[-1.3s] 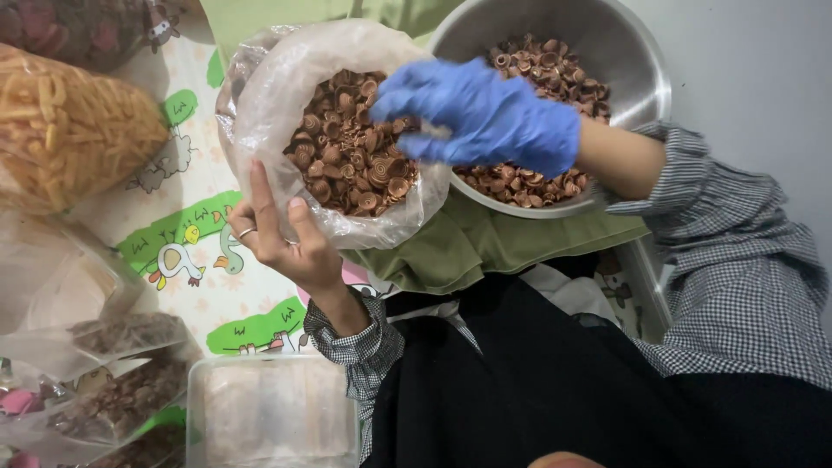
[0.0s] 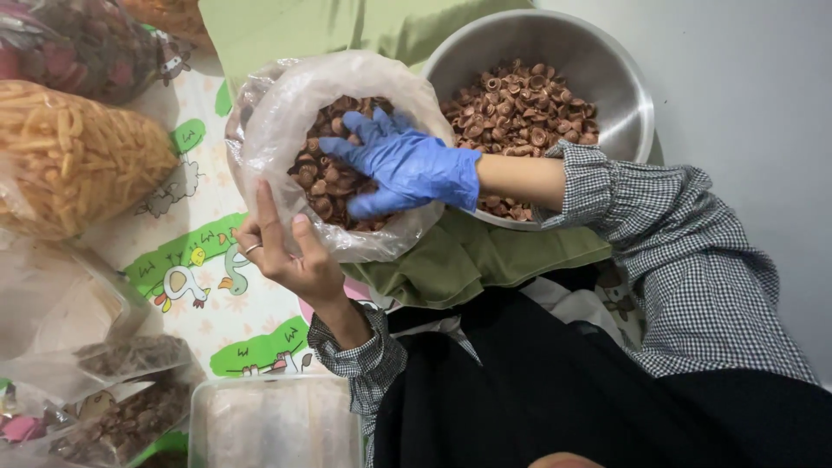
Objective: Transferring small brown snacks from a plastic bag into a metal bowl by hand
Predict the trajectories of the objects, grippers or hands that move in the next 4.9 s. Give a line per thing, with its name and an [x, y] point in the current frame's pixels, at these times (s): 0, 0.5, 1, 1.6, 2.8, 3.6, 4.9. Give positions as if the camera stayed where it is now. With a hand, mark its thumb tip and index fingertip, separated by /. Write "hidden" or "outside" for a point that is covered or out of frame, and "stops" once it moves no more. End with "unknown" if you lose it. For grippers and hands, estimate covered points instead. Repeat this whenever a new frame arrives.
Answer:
handful of brown snacks: hidden hidden [344, 167] [353, 138] hidden hidden hidden
right hand: [353, 213]/[321, 142] [359, 224]/[317, 160] [352, 197]/[317, 156] [348, 178]/[321, 143] [378, 182]/[344, 163] [305, 186]/[323, 158] [345, 197]/[306, 162]

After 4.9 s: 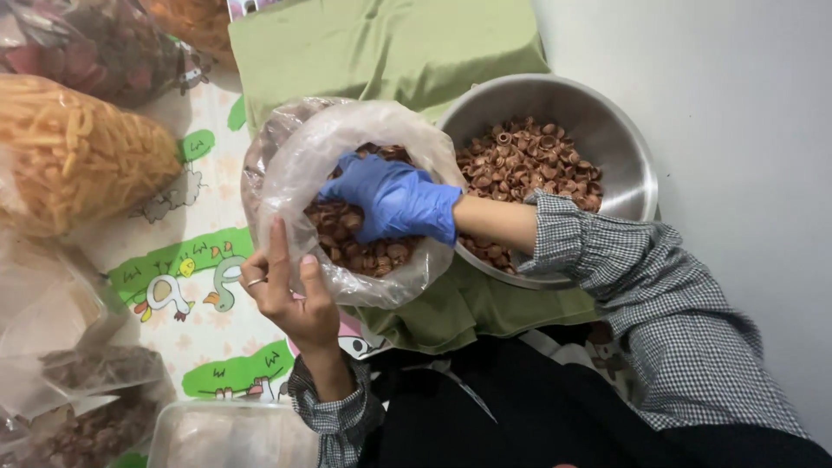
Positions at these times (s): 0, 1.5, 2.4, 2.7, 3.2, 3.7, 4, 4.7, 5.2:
handful of brown snacks: hidden hidden hidden hidden [350, 220] [342, 214] [339, 199] hidden hidden
left hand: [307, 257]/[275, 223] [300, 256]/[271, 223] [302, 252]/[266, 220] [298, 253]/[266, 220] [295, 251]/[264, 221] [297, 251]/[266, 218] stops
right hand: [350, 239]/[316, 200] [477, 169]/[468, 151] [368, 268]/[325, 190] [360, 250]/[325, 188] [366, 242]/[322, 196] [350, 233]/[322, 191] [341, 203]/[326, 180] [517, 177]/[510, 162] [412, 221]/[408, 210]

